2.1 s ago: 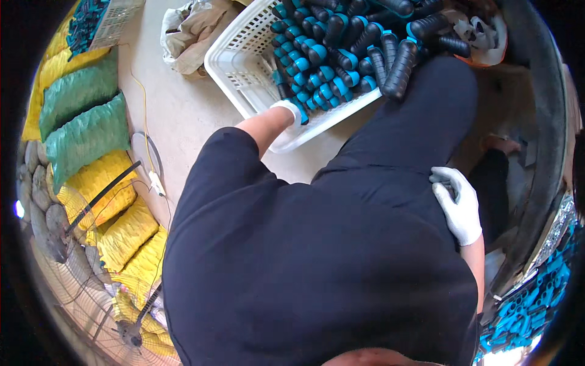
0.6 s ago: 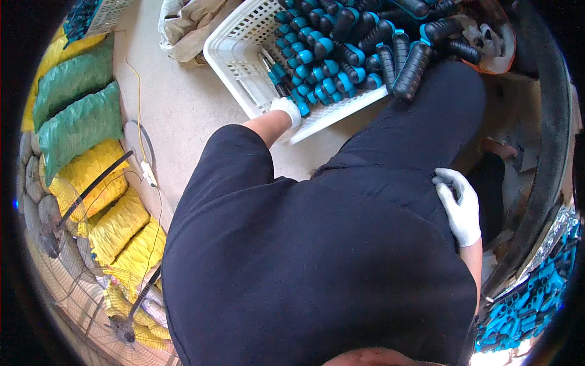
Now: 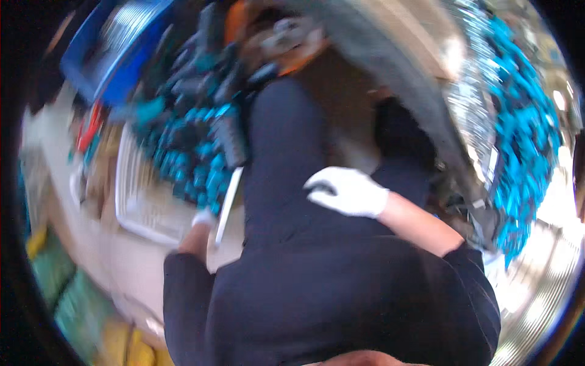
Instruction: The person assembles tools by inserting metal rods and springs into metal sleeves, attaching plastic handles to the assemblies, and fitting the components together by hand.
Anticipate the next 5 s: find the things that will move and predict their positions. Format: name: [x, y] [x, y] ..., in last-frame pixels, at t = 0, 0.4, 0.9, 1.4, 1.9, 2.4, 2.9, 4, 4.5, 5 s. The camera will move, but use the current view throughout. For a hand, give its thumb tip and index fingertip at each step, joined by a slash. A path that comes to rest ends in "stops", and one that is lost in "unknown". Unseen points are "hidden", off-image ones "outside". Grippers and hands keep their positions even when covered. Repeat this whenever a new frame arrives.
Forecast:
silver metal sleeve: hidden hidden hidden hidden hidden hidden [433, 168] [454, 145] [457, 142] [455, 175]
slotted metal cylinder with rod: hidden hidden hidden hidden outside [527, 43] [452, 197] [427, 176] [426, 175] [432, 189]
left hand: [217, 215]/[212, 210] [187, 170]/[182, 173] outside outside outside outside [436, 161]/[443, 172] [462, 137]/[459, 132] [466, 140]/[458, 129] [463, 187]/[454, 169]
right hand: [314, 199]/[312, 186] [410, 173]/[405, 157] [478, 38]/[475, 32] [454, 3]/outside outside [543, 53]/[538, 46] [455, 197]/[454, 177] [424, 215]/[415, 210] [424, 213]/[416, 208] [430, 214]/[417, 212]

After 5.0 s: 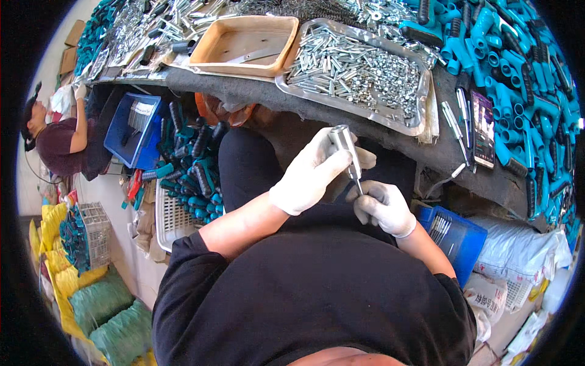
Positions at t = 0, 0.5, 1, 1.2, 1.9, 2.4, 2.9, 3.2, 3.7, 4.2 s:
silver metal sleeve: [342, 142] [342, 141] [329, 135] [298, 116] [335, 155] [365, 174] [374, 191] [376, 185] [377, 189] [388, 185]
slotted metal cylinder with rod: [355, 170] [353, 171] [348, 173] [341, 178] [343, 178] hidden hidden hidden hidden hidden
thin metal rod: hidden hidden hidden hidden hidden hidden hidden [438, 235] [445, 239] [425, 213]
left hand: [349, 150]/[352, 136] [346, 150]/[341, 123] [330, 131]/[337, 114] [295, 103]/[300, 92] [328, 135]/[337, 134] [359, 183]/[369, 168] [370, 194]/[371, 194] [374, 189]/[374, 187] [374, 192]/[374, 190] [387, 211]/[381, 209]
right hand: [358, 198]/[349, 201] [354, 199]/[346, 201] [356, 204]/[344, 206] [362, 214]/[352, 215] [351, 206]/[341, 206] [348, 229]/[343, 217] [451, 241]/[451, 241] [439, 234]/[445, 234] [445, 238]/[449, 236] [430, 209]/[428, 200]

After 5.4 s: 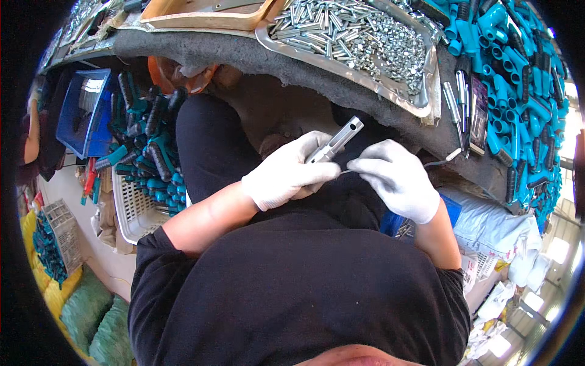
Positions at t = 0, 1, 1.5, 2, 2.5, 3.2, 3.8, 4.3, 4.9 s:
silver metal sleeve: [335, 143] [351, 167] [355, 168] [355, 164] [349, 156] [325, 128] [348, 168] [352, 158] [341, 141]
thin metal rod: [349, 171] [399, 156] [382, 161] [394, 154] hidden hidden hidden hidden hidden
coil spring: hidden hidden hidden hidden hidden hidden [374, 158] [382, 147] [368, 131]
left hand: [338, 166]/[339, 156] [343, 188]/[347, 167] [339, 184]/[350, 169] [336, 178]/[345, 173] [330, 169]/[346, 162] [308, 140]/[323, 143] [328, 173]/[343, 166] [335, 163]/[346, 161] [323, 145]/[334, 146]
right hand: [366, 175]/[359, 166] [429, 159]/[421, 150] [387, 169]/[384, 160] [414, 152]/[391, 144] [377, 144]/[360, 135] [405, 3]/outside [371, 150]/[368, 150] [462, 2]/outside [480, 8]/outside

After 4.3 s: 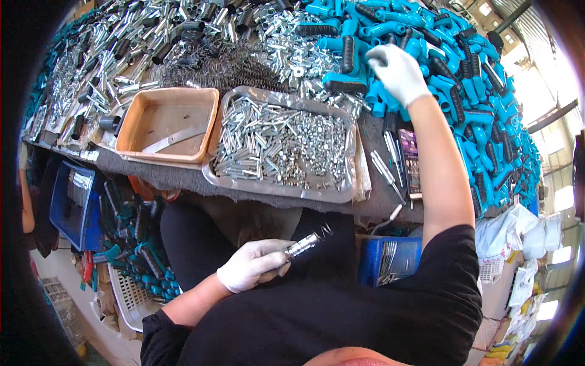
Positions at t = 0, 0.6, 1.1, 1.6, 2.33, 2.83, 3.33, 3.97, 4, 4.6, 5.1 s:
silver metal sleeve: [301, 247] [290, 235] [284, 243] [275, 276] hidden hidden hidden hidden hidden hidden [258, 280]
coil spring: [324, 231] [311, 220] [305, 223] hidden hidden hidden hidden hidden hidden hidden hidden
teal plastic handle: hidden [377, 49] [350, 194] [304, 250] [276, 266] [242, 231] [244, 237] [255, 232] [255, 232] [264, 234] [283, 235]
left hand: [285, 256]/[299, 249] [274, 243]/[288, 238] [266, 254]/[284, 248] [274, 264]/[291, 257] [260, 261]/[286, 253] [225, 237]/[251, 224] [229, 243]/[256, 232] [246, 244]/[259, 226] [246, 244]/[259, 227] [258, 254]/[265, 233] [259, 255]/[280, 256]
right hand: [372, 62]/[371, 57] [396, 52]/[392, 44] [362, 188]/[360, 173] [303, 234]/[314, 234] [272, 234]/[283, 237] [285, 150]/[279, 145] [282, 146]/[280, 138] [266, 239]/[264, 234] [265, 242]/[261, 239] [273, 238]/[284, 199] [290, 234]/[291, 188]

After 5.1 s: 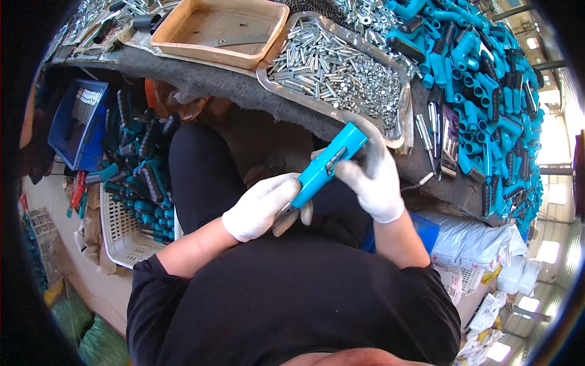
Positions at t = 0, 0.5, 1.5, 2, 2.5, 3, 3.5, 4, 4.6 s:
silver metal sleeve: [286, 212] [277, 199] hidden hidden hidden [282, 225] [277, 216] [272, 207] [269, 210]
teal plastic handle: [327, 166] [307, 138] [314, 146] [326, 161] [325, 166] [329, 169] [315, 160] [301, 152] [298, 154]
left hand: [299, 181]/[313, 191] [286, 160]/[303, 159] [310, 181]/[301, 160] [310, 201]/[303, 165] [307, 205]/[307, 174] [313, 197]/[317, 173] [305, 186]/[307, 158] [288, 160]/[300, 148] [286, 164]/[298, 149]
right hand: [336, 164]/[347, 119] [363, 91]/[367, 87] [347, 140]/[351, 126] [321, 177]/[334, 146] [321, 183]/[332, 150] [359, 148]/[344, 116] [375, 96]/[374, 91] [363, 89]/[363, 87] [370, 96]/[366, 92]

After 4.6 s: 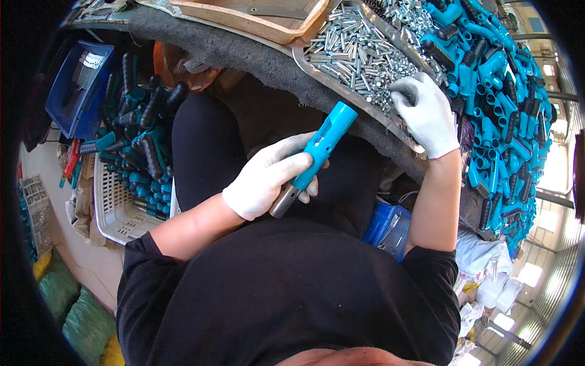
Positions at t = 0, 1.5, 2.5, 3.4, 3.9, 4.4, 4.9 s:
silver metal sleeve: [284, 200] [294, 221] [293, 144] hidden hidden hidden hidden
teal plastic handle: [323, 145] [313, 155] [312, 80] [323, 154] [328, 196] [329, 161] [330, 130]
black grip sleeve: hidden hidden hidden [377, 152] [363, 194] [328, 183] [316, 140]
left hand: [311, 155]/[320, 138] [313, 182]/[322, 153] [316, 82]/[317, 90] [311, 179]/[306, 156] [337, 215]/[326, 197] [342, 214]/[344, 181] [331, 166]/[320, 157]
right hand: [401, 95]/[396, 90] [310, 204]/[299, 158] outside [364, 170]/[366, 136] [351, 191]/[358, 186] [332, 182]/[340, 170] outside

